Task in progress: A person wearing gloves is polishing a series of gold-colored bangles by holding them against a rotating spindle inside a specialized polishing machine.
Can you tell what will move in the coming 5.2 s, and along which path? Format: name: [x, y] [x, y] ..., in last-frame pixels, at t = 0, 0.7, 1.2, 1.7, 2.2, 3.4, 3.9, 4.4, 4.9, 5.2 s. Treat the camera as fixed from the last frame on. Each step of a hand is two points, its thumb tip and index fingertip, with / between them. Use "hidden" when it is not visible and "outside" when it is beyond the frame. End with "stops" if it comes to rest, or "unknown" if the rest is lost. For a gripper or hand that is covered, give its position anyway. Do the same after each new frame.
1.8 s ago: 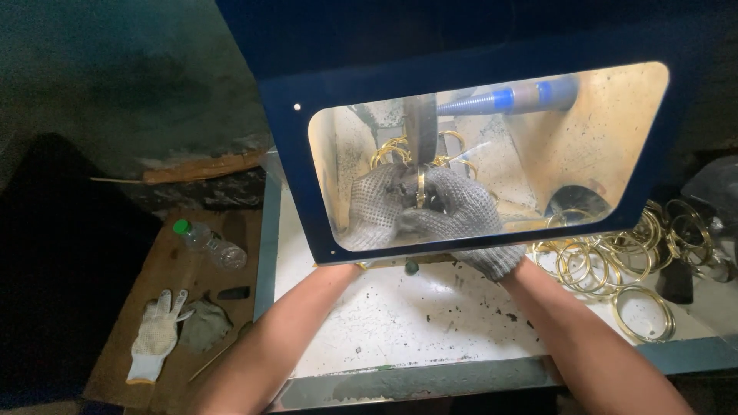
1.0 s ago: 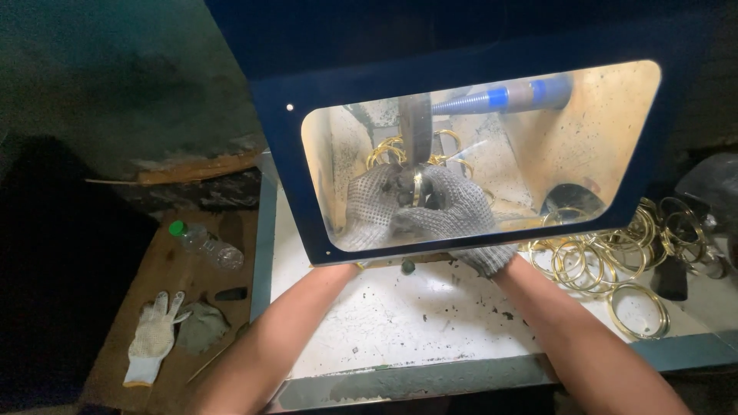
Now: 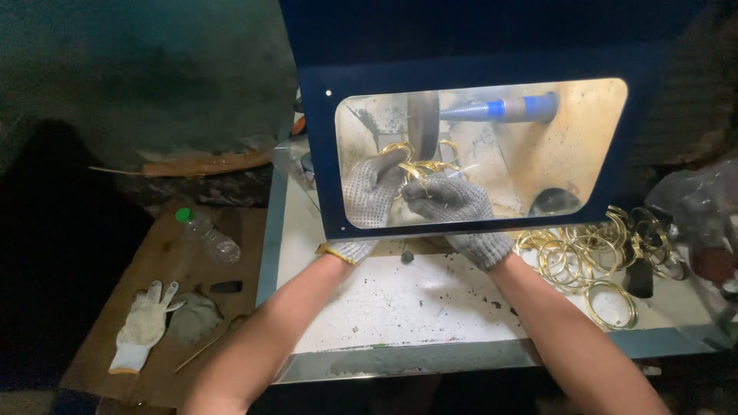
left hand: [402, 168]/[401, 151] [411, 157]/[413, 149] [409, 168]/[414, 168] [399, 177]/[408, 186] [411, 159]/[403, 168] [414, 180]/[417, 180] [413, 179]/[417, 178] [412, 172]/[416, 170] [406, 179]/[411, 177] [405, 182]/[409, 178]
right hand: [410, 203]/[408, 191] [400, 202]/[405, 195] [389, 199]/[396, 190] [394, 192]/[401, 190] [398, 192]/[406, 193] [388, 203]/[405, 196] [393, 200]/[403, 192] [379, 212]/[395, 198] [379, 207]/[392, 192] [389, 190]/[402, 181]

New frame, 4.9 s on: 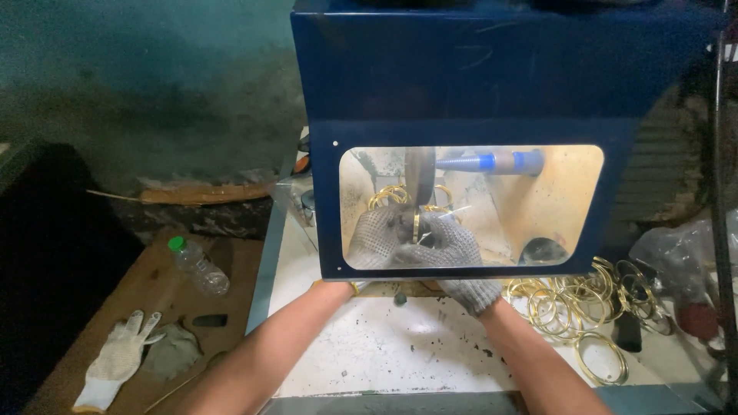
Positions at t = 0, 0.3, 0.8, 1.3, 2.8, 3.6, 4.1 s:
gold bangle: [416, 227] [417, 225] [417, 225] [418, 226] [407, 225] [461, 320] [462, 313]
left hand: [403, 219]/[408, 218] [402, 223]/[406, 219] [401, 229]/[405, 220] [402, 233]/[405, 220] [395, 217]/[401, 210] [409, 218]/[408, 226] [384, 220]/[394, 209]
right hand: [377, 247]/[390, 232] [388, 231]/[401, 222] [389, 237]/[402, 223] [384, 240]/[401, 227] [380, 234]/[396, 223] [442, 391]/[451, 309] [437, 354]/[453, 297]

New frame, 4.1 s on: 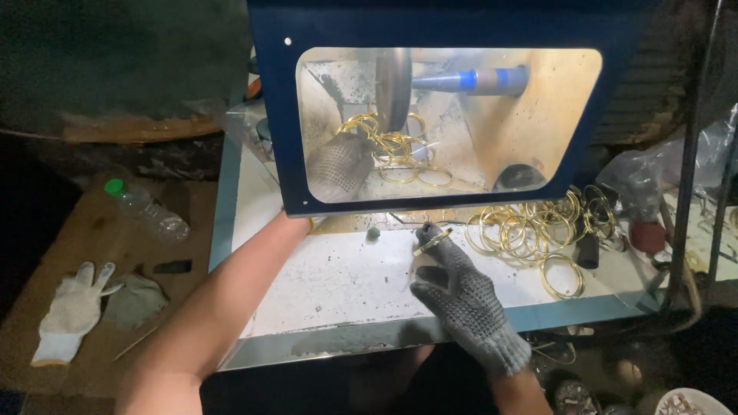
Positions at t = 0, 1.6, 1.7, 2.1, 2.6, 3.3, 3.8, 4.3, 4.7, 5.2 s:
gold bangle: [432, 241] [380, 146] [372, 135] [387, 145] [374, 148] [362, 174] hidden hidden hidden hidden
left hand: [350, 151]/[360, 139] [365, 158]/[369, 146] [364, 156]/[367, 144] [358, 157]/[367, 149] [352, 148]/[358, 136] [366, 182]/[370, 174] [362, 168]/[367, 160] [356, 158]/[352, 150] [355, 156]/[352, 148] [334, 128]/[359, 123]
right hand: [408, 281]/[424, 226] [377, 187]/[365, 153] [372, 160]/[366, 126] [376, 173]/[363, 139] [357, 168]/[360, 125] [354, 209]/[352, 179] [503, 228]/[512, 213] [554, 195]/[563, 224] [541, 182]/[560, 214] [474, 209]/[495, 240]

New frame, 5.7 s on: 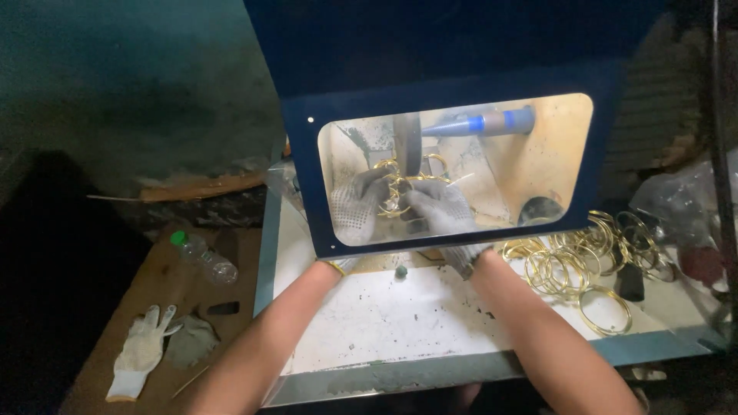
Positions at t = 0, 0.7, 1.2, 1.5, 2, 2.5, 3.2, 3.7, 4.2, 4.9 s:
gold bangle: [392, 198] [399, 190] [395, 191] [388, 190] [382, 187] [387, 190] stops
green polishing compound lump: [400, 272] [400, 272] [400, 272] [400, 272] [401, 264] [405, 213] [416, 189] [413, 190] [412, 185] [416, 180]
left hand: [369, 172]/[389, 165] [365, 169]/[382, 157] [373, 173]/[389, 162] [373, 175]/[387, 164] [382, 171]/[381, 163] [374, 176]/[377, 165] [384, 181]/[383, 167] [388, 184]/[380, 163] [397, 161]/[391, 160] [385, 166]/[394, 171]
right hand: [406, 189]/[404, 183] [403, 189]/[405, 178] [402, 187]/[405, 175] [399, 235]/[401, 237] [394, 248]/[389, 240] [396, 216]/[398, 202] [409, 201]/[419, 185] [404, 183]/[424, 161] [403, 176]/[423, 154] [411, 173]/[432, 152]

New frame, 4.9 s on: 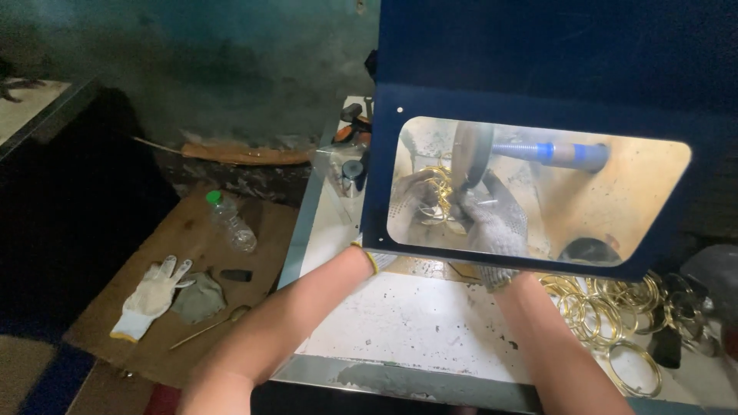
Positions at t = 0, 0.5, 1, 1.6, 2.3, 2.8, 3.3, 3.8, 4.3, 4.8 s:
gold bangle: [431, 199] [439, 198] [442, 200] stops
green polishing compound lump: [461, 195] [428, 268] [438, 270] stops
left hand: [436, 174]/[441, 181] [432, 180]/[435, 166] [442, 180]/[439, 169] [448, 183]/[440, 175] [449, 184]/[441, 172] [454, 188]/[445, 167] [462, 196]/[445, 170] [465, 178]/[445, 174] [468, 175]/[447, 174] [463, 181]/[443, 182]
right hand: [459, 186]/[483, 170] [417, 285]/[424, 254] [442, 209]/[451, 195] [456, 204]/[451, 198] [466, 190]/[461, 192] [456, 192]/[453, 192] [452, 193]/[448, 199] [456, 193]/[454, 192] [455, 194]/[452, 205] [453, 192]/[447, 194]

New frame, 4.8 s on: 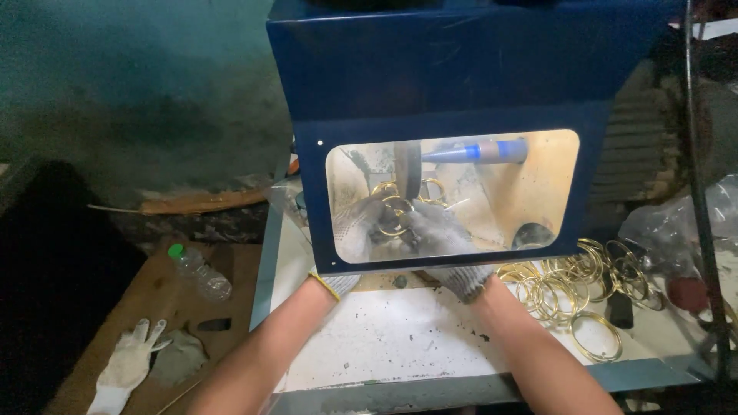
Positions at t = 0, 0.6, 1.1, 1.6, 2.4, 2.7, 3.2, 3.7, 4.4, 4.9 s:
gold bangle: [394, 216] [392, 215] [389, 202] [385, 224] [402, 222] [407, 216] [399, 212] [395, 217] [399, 222] [400, 222]
left hand: [405, 195]/[392, 197] [411, 198]/[398, 200] [416, 196]/[402, 198] [393, 214]/[402, 212] [399, 210]/[398, 205] [404, 200]/[408, 201] [402, 197]/[404, 195] [391, 202]/[392, 196] [394, 204]/[389, 193] [394, 195]/[387, 186]
right hand: [399, 206]/[395, 208] [399, 218]/[398, 208] [380, 230]/[383, 216] [406, 215]/[411, 207] [404, 216]/[409, 212] [406, 209]/[408, 207] [397, 208]/[401, 206] [388, 221]/[391, 217] [402, 220]/[403, 225] [402, 223]/[400, 212]

